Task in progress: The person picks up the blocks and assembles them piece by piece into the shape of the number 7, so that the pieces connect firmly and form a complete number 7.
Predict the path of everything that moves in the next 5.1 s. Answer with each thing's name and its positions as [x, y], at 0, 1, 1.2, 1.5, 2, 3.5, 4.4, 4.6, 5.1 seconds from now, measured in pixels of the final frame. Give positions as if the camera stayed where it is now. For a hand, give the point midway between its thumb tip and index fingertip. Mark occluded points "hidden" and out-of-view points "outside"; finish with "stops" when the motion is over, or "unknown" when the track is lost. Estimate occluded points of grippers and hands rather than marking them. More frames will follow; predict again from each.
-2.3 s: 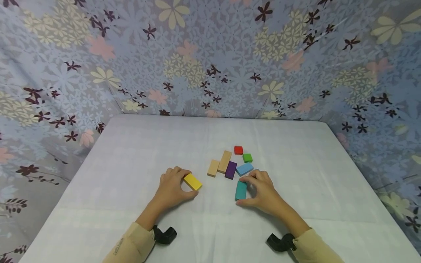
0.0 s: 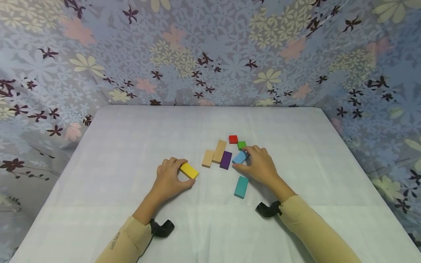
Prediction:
light blue block: [240, 158] [247, 166] [248, 169] [248, 171] [249, 172] [252, 177] stops
purple block: [226, 160] [226, 160] [226, 160] [226, 160] [226, 160] [226, 160] [231, 162] [237, 160] [254, 156]
right hand: [243, 157] [249, 165] [250, 168] [251, 170] [251, 171] [243, 163] [235, 162] [241, 159] [259, 155]

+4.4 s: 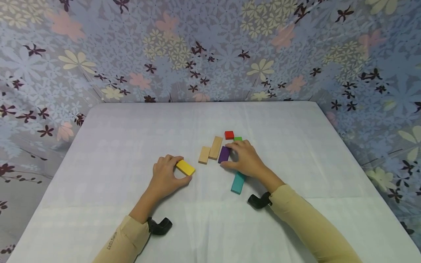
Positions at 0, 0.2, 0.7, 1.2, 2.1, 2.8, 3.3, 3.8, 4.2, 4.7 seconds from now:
purple block: [224, 155] [230, 153] [248, 149] stops
right hand: [228, 154] [234, 152] [252, 148] [253, 148] [254, 150] [251, 157] [250, 156] [229, 146] [220, 148] [218, 147]

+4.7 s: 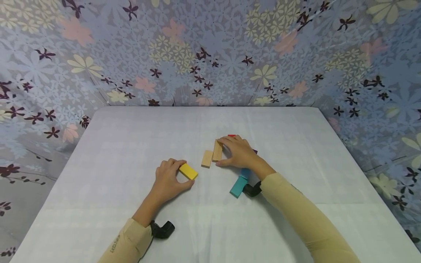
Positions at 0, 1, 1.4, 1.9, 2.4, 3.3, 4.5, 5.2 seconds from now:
long natural wood block: [218, 150] [251, 137] [256, 140] [256, 141] [255, 142] hidden [253, 141] [253, 141]
green square block: [241, 145] [241, 145] [241, 145] [241, 145] [241, 145] [241, 145] [258, 126] [260, 129]
right hand: [221, 151] [253, 137] [259, 139] [259, 141] [257, 140] [243, 145] [260, 125] [262, 128]

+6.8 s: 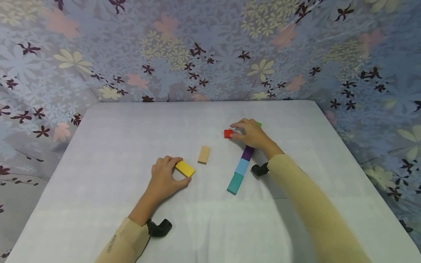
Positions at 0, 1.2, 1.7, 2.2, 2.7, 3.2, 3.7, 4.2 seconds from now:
red square block: [228, 134] [242, 125] [247, 123] [249, 123] stops
right hand: [236, 131] [248, 125] [253, 123] [256, 123] [257, 122] [257, 123] [256, 126] [255, 130]

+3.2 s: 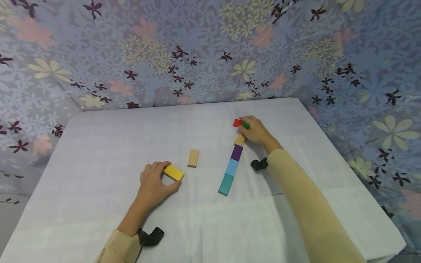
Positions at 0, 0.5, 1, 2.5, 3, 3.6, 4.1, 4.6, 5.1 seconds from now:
short natural wood block: [193, 158] [193, 158] [193, 158] [205, 137] [223, 119] [227, 120] stops
right hand: [244, 122] [243, 126] [243, 130] [216, 138] [233, 121] [237, 123] [239, 121] [243, 134] [242, 140]

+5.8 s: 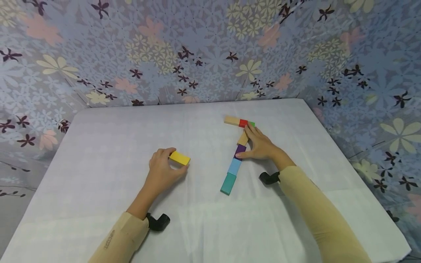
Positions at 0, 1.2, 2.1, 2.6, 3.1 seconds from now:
yellow block: [180, 159] [203, 127] [213, 118] [216, 118] [218, 118]
left hand: [187, 158] [210, 126] [218, 118] [221, 119] [222, 119]

